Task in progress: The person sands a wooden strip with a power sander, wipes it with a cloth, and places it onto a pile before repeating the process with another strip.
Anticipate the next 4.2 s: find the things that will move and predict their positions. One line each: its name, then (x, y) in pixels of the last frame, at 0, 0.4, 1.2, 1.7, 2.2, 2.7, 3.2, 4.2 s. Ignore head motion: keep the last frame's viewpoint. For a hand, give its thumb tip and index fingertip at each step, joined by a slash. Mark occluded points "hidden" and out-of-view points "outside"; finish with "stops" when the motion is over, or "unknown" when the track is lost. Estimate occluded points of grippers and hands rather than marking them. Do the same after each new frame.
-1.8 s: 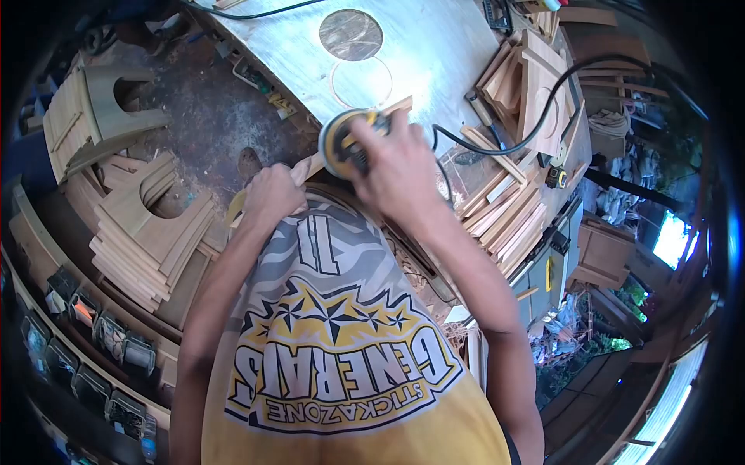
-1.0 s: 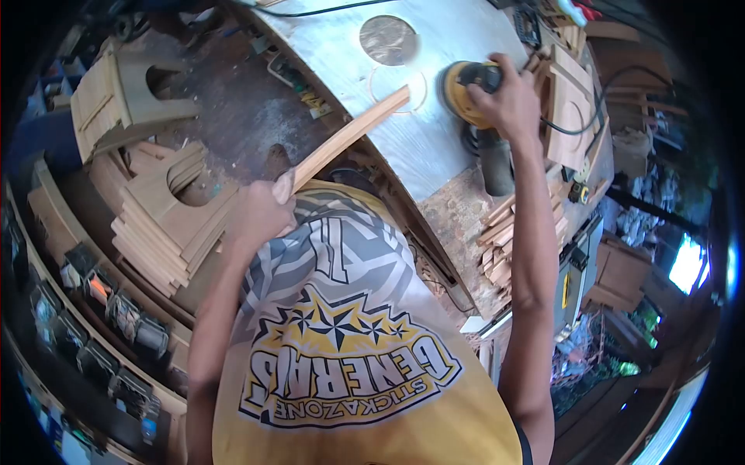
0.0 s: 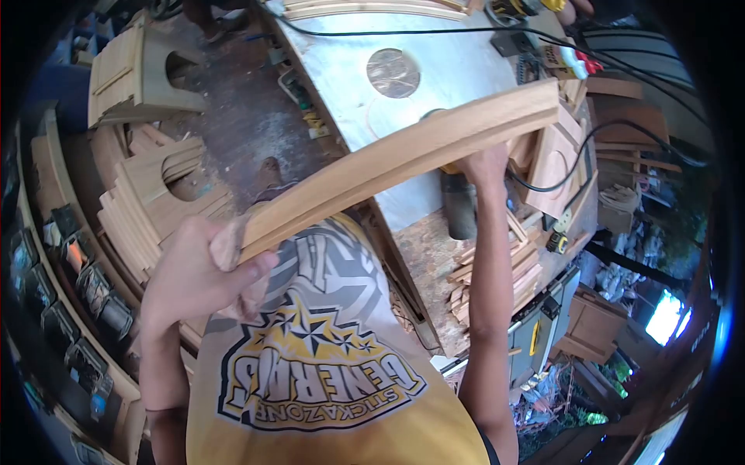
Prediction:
yellow and black power sander: (454, 174) (451, 148) (453, 139) (449, 125) (452, 125) (462, 121) (457, 138) (457, 138)
grooved wooden strip: (396, 157) (385, 134) (377, 5) (370, 1) stops
grooved wooden strip: hidden hidden hidden hidden outside outside (514, 19) (509, 83)
small beige cloth: (229, 244) (252, 217) hidden hidden hidden hidden (383, 37) (394, 202)
left hand: (271, 254)/(265, 255) (290, 238)/(282, 224) outside outside outside outside (404, 52)/(392, 38) (381, 176)/(374, 189)
right hand: (441, 134)/(470, 107) (443, 135)/(472, 109) (450, 136)/(478, 119) (450, 109)/(483, 101) (454, 112)/(487, 107) (473, 99)/(501, 99) (514, 5)/outside (476, 110)/(440, 106)

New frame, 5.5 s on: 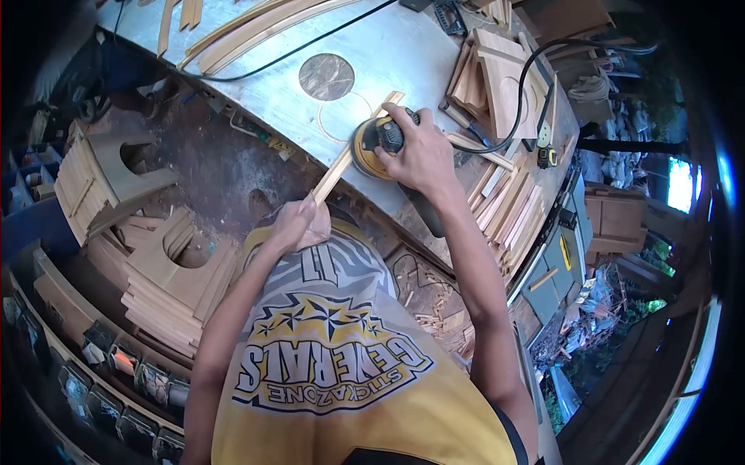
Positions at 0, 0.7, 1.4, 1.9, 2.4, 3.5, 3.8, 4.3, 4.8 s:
yellow and black power sander: (382, 144) (361, 167) (414, 113) (408, 114) (393, 116) (391, 113) (409, 106) (412, 92) (360, 108)
grooved wooden strip: (347, 157) (340, 180) (350, 161) (347, 163) (348, 165) (341, 160) (338, 143) (340, 140) (331, 149)
small beige cloth: (315, 226) (320, 218) (293, 231) (294, 231) (299, 231) (300, 227) (300, 223) (301, 218) (311, 216)
left hand: (312, 198)/(310, 212) (317, 199)/(312, 208) (295, 220)/(290, 227) (296, 223)/(293, 233) (301, 217)/(294, 228) (300, 213)/(296, 219) (298, 208)/(295, 214) (299, 204)/(296, 211) (302, 188)/(300, 207)
right hand: (381, 150)/(389, 107) (364, 182)/(358, 149) (418, 105)/(422, 73) (408, 107)/(414, 73) (393, 112)/(398, 77) (396, 115)/(398, 82) (411, 99)/(413, 69) (415, 82)/(425, 51) (357, 105)/(356, 72)

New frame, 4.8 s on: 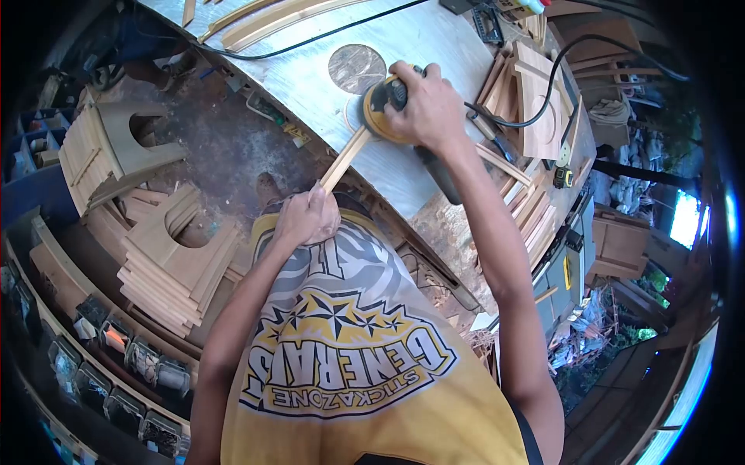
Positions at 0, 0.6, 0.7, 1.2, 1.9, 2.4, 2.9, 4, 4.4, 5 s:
yellow and black power sander: (391, 107) (349, 158) (343, 169) (434, 113) (425, 119) (425, 98) (431, 117) (377, 101) (372, 119) (405, 103)
grooved wooden strip: (354, 144) (402, 116) (396, 120) (371, 158) (351, 137) (336, 78) (347, 141) (339, 158) (336, 170) (342, 163)
small beige cloth: (326, 212) (328, 214) (327, 214) (315, 216) (305, 218) (288, 260) (298, 219) (296, 211) (293, 214) (290, 220)
left hand: (320, 182)/(315, 201) (311, 167)/(318, 198) (314, 170)/(318, 198) (324, 206)/(308, 218) (315, 207)/(301, 216) (287, 232)/(280, 236) (317, 209)/(295, 224) (300, 214)/(290, 220) (295, 219)/(285, 224) (295, 225)/(284, 229)
right hand: (390, 104)/(394, 69) (357, 168)/(353, 136) (349, 185)/(345, 155) (437, 107)/(448, 79) (419, 115)/(426, 84) (413, 94)/(430, 63) (430, 115)/(441, 82) (377, 96)/(372, 61) (372, 120)/(365, 88) (408, 99)/(410, 60)

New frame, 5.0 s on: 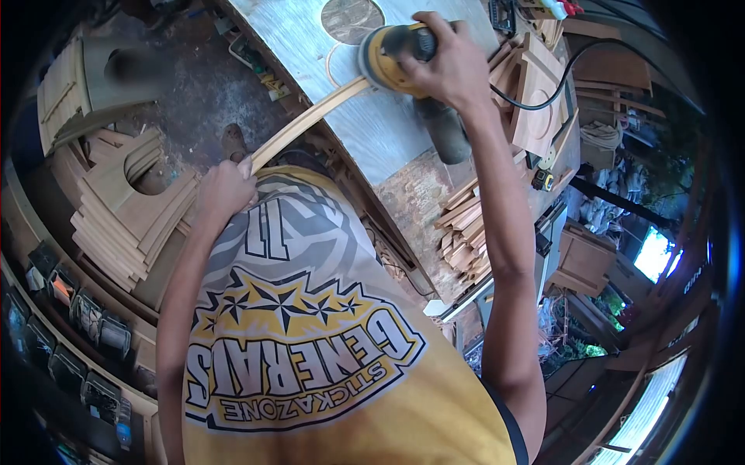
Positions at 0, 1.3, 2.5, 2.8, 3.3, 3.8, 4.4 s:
yellow and black power sander: (398, 57) (441, 102) (314, 121) (345, 94) (431, 66) (427, 60) (438, 79)
grooved wooden strip: (314, 114) (330, 119) (383, 77) (309, 131) (247, 85) (263, 17) (322, 100)
small beige cloth: (246, 169) (247, 162) (278, 146) (274, 156) (179, 196) (156, 208) (249, 165)
left hand: (250, 174)/(238, 178) (248, 172)/(236, 174) (279, 163)/(266, 155) (284, 164)/(267, 161) (193, 194)/(181, 194) (150, 185)/(153, 185) (259, 159)/(243, 162)
right hand: (403, 53)/(415, 15) (446, 97)/(465, 68) (321, 135)/(314, 103) (343, 105)/(347, 65) (431, 60)/(449, 31) (423, 53)/(444, 24) (443, 69)/(464, 41)

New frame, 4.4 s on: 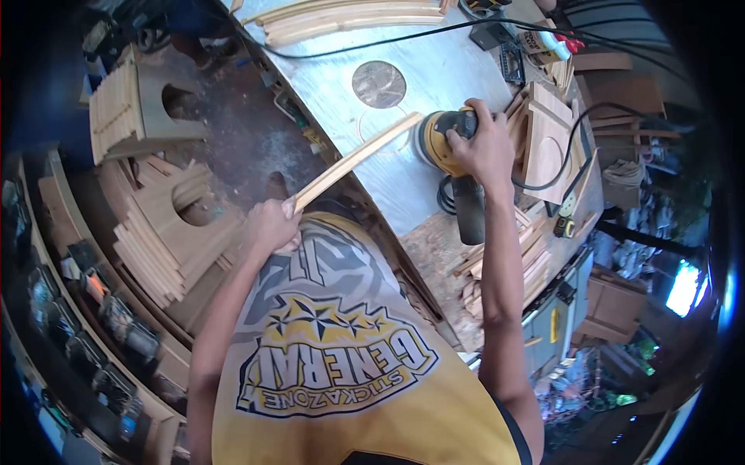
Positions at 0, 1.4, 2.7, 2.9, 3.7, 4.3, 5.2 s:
yellow and black power sander: (449, 138) (380, 158) (409, 154) (415, 158) (433, 145) (429, 127) (428, 135)
grooved wooden strip: (354, 158) (351, 174) (365, 184) (366, 183) (349, 169) (332, 106) (372, 115)
small beige cloth: (290, 210) (311, 199) (311, 208) (313, 206) (289, 203) (144, 241) (160, 231)
left hand: (299, 206)/(285, 208) (311, 204)/(300, 207) (311, 219)/(304, 219) (313, 213)/(304, 214) (289, 204)/(278, 202) (157, 232)/(152, 214) (175, 228)/(168, 212)
right hand: (453, 129)/(469, 101) (382, 162)/(378, 131) (412, 154)/(413, 123) (416, 157)/(420, 124) (438, 139)/(449, 110) (427, 122)/(441, 93) (425, 127)/(439, 99)

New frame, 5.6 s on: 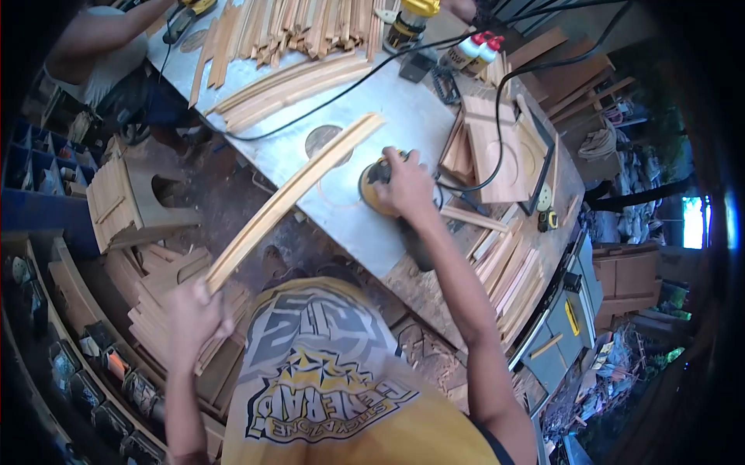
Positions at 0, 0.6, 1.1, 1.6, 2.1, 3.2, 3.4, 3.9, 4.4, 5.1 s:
yellow and black power sander: (383, 185) (351, 179) (353, 174) (379, 178) (359, 172) (305, 238) (311, 234) (309, 233) (382, 171) (397, 156)
grooved wooden strip: (293, 191) (311, 232) (302, 217) (321, 225) (324, 227) (356, 189) (360, 187) (354, 195) (326, 229) (268, 177)
small beige cloth: (204, 292) (268, 286) (265, 280) (274, 280) (279, 276) (302, 263) (302, 263) (306, 262) (276, 280) (233, 316)
left hand: (217, 289)/(207, 288) (273, 286)/(264, 291) (271, 281)/(262, 286) (277, 273)/(271, 285) (280, 270)/(275, 284) (311, 278)/(295, 273) (312, 278)/(296, 273) (317, 271)/(300, 267) (288, 283)/(275, 283) (230, 286)/(234, 297)
right hand: (380, 183)/(386, 151) (349, 178)/(351, 148) (353, 174)/(353, 144) (381, 173)/(389, 142) (359, 167)/(363, 138) (316, 246)/(296, 223) (323, 243)/(304, 220) (320, 249)/(301, 223) (380, 165)/(379, 137) (395, 152)/(395, 126)

